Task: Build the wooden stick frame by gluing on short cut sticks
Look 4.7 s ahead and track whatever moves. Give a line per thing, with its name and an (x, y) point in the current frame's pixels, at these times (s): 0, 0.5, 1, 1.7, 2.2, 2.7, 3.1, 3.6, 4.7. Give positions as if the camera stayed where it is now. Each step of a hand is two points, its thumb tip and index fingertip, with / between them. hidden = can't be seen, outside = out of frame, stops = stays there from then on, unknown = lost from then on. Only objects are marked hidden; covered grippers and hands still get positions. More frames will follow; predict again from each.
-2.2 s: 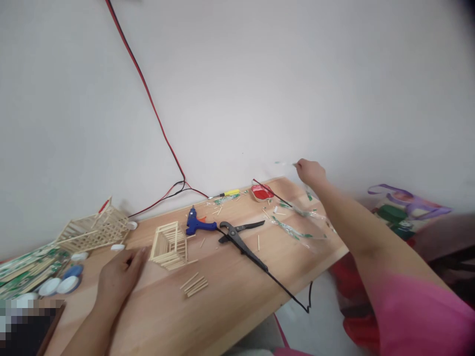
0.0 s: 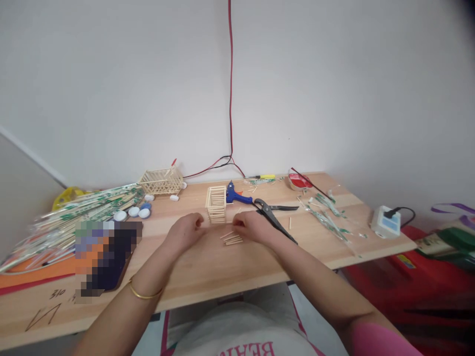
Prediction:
short wooden stick: (221, 225) (220, 223) (223, 222) (223, 220) (220, 220) (220, 220) (221, 219) (220, 219) (229, 215)
left hand: (205, 229)/(203, 225) (210, 225)/(207, 228) (213, 225)/(210, 229) (213, 225)/(211, 228) (209, 224)/(209, 227) (207, 223)/(209, 226) (208, 223)/(208, 226) (208, 223)/(208, 226) (188, 208)/(191, 216)
right hand: (236, 227)/(235, 228) (241, 201)/(241, 197) (236, 209)/(236, 208) (235, 217)/(231, 218) (233, 218)/(230, 220) (232, 219)/(229, 220) (231, 218)/(229, 220) (231, 218)/(229, 220) (247, 199)/(247, 202)

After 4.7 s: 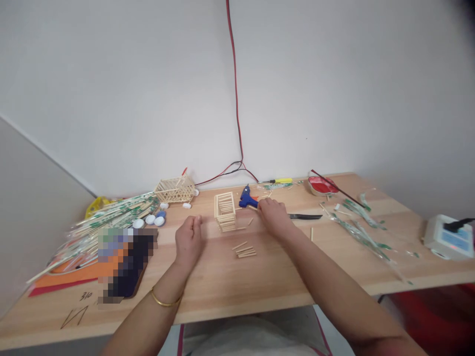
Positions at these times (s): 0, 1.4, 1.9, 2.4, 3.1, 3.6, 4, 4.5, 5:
blue hot glue gun: (247, 200) (247, 200) (247, 198) (256, 189) (277, 198) (262, 216) (273, 191) (266, 197) (269, 201)
short wooden stick: hidden (197, 180) (209, 186) (205, 182) (254, 214) (273, 236) (216, 189) (223, 187) (227, 188)
left hand: (197, 218)/(201, 226) (194, 183)/(197, 183) (206, 189)/(209, 188) (203, 188)/(206, 189) (253, 219)/(254, 222) (278, 242)/(273, 245) (218, 194)/(221, 194) (221, 187)/(222, 190) (224, 185)/(226, 189)
right hand: (260, 207)/(260, 210) (305, 217)/(304, 219) (259, 203)/(261, 201) (265, 196)/(263, 195) (285, 217)/(278, 212) (266, 251)/(261, 233) (262, 211)/(256, 202) (256, 202)/(252, 205) (256, 208)/(260, 215)

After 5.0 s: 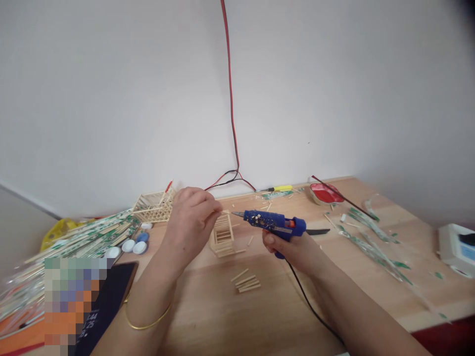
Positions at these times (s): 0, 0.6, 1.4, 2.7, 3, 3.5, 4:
blue hot glue gun: (275, 225) (277, 227) (277, 227) (286, 230) (286, 232) (285, 232) (273, 226)
right hand: (261, 235)/(265, 243) (261, 238)/(259, 236) (261, 236)/(262, 239) (263, 239)/(263, 244) (262, 241)/(262, 242) (262, 240)/(259, 236) (255, 237)/(263, 233)

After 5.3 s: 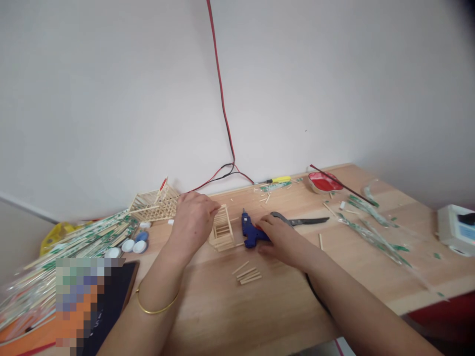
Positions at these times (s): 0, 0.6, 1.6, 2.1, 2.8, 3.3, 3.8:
left hand: (217, 209)/(220, 212) (217, 209)/(218, 214) (194, 208)/(199, 212) (203, 213)/(207, 217) (206, 214)/(207, 221) (245, 290)/(233, 296) (224, 273)/(220, 285)
right hand: (263, 246)/(254, 230) (263, 247)/(254, 230) (261, 246)/(253, 230) (257, 235)/(252, 221) (310, 217)/(302, 209) (419, 213)/(407, 231) (358, 231)/(358, 240)

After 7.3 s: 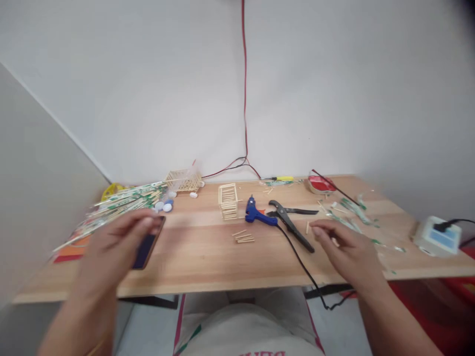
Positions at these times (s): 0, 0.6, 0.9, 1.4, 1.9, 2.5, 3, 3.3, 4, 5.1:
blue hot glue gun: (254, 213) (258, 211) (256, 212) (258, 211) (278, 201) (267, 215) (266, 219) (263, 209) (266, 212) (282, 220)
long translucent glue stick: hidden (440, 290) (420, 279) (282, 255) (318, 247) (397, 285) (452, 287) (454, 281) (333, 230) (340, 236)
left hand: (176, 221)/(180, 220) (255, 220)/(264, 213) (252, 224)/(258, 204) (250, 216)/(255, 201) (261, 220)/(259, 207) (270, 213)/(276, 214) (266, 216)/(273, 220) (273, 219)/(271, 211) (284, 225)/(279, 217) (293, 237)/(290, 234)
right hand: (313, 231)/(310, 227) (330, 242)/(324, 238) (324, 238)/(318, 237) (273, 224)/(273, 218) (289, 209)/(295, 208) (328, 219)/(300, 221) (346, 225)/(309, 228) (319, 226)/(312, 226) (315, 216)/(307, 220) (284, 241)/(281, 233)

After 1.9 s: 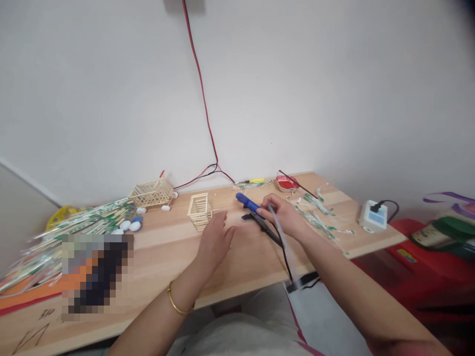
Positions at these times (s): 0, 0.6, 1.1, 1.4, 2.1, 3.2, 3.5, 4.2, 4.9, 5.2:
blue hot glue gun: (249, 205) (239, 221) (239, 226) (234, 216) (236, 218) (253, 223) (250, 222) stops
long translucent glue stick: (284, 244) (340, 269) (367, 265) (372, 258) (292, 227) (301, 231) (304, 225) (302, 221) (296, 221) (296, 221)
left hand: (233, 227)/(231, 213) (236, 220)/(243, 219) (232, 223)/(242, 225) (239, 225)/(239, 217) (251, 229)/(248, 222) (261, 239)/(259, 236) (250, 251)/(246, 239) (235, 257)/(234, 248) (117, 224)/(116, 230) (194, 245)/(198, 246)
right hand: (257, 212)/(263, 210) (284, 219)/(264, 224) (291, 225)/(267, 231) (276, 227)/(272, 228) (275, 217)/(271, 221) (257, 244)/(255, 235) (258, 240)/(252, 231) (256, 235)/(255, 230) (239, 255)/(239, 262) (235, 251)/(236, 258)

